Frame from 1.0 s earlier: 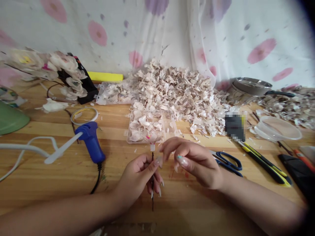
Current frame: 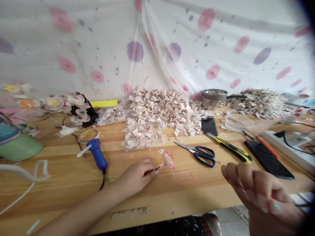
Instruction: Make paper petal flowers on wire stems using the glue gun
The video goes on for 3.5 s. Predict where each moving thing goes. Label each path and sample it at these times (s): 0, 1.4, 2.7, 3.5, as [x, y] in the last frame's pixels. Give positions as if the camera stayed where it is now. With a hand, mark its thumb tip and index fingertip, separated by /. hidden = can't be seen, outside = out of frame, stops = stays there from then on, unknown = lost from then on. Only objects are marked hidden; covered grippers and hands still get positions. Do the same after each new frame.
paper petal flower on wire stem: [165, 162] [156, 168] stops
left hand: [158, 171]/[157, 178] [162, 215]/[161, 221] [169, 196]/[167, 201] [164, 197]/[168, 205]

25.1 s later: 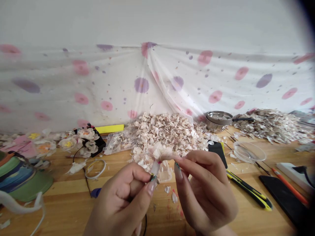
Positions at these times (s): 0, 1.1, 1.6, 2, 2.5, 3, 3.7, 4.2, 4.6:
paper petal flower on wire stem: [158, 161] [159, 163] [159, 162] [157, 157] [158, 168] [149, 169] [167, 167] stops
right hand: [183, 170]/[178, 157] [178, 176]/[167, 167] [178, 180]/[169, 170] [187, 177]/[180, 169] [229, 156]/[244, 152] [190, 169]/[185, 161] [174, 179]/[171, 173] [173, 181]/[173, 174] [172, 177]/[171, 176]

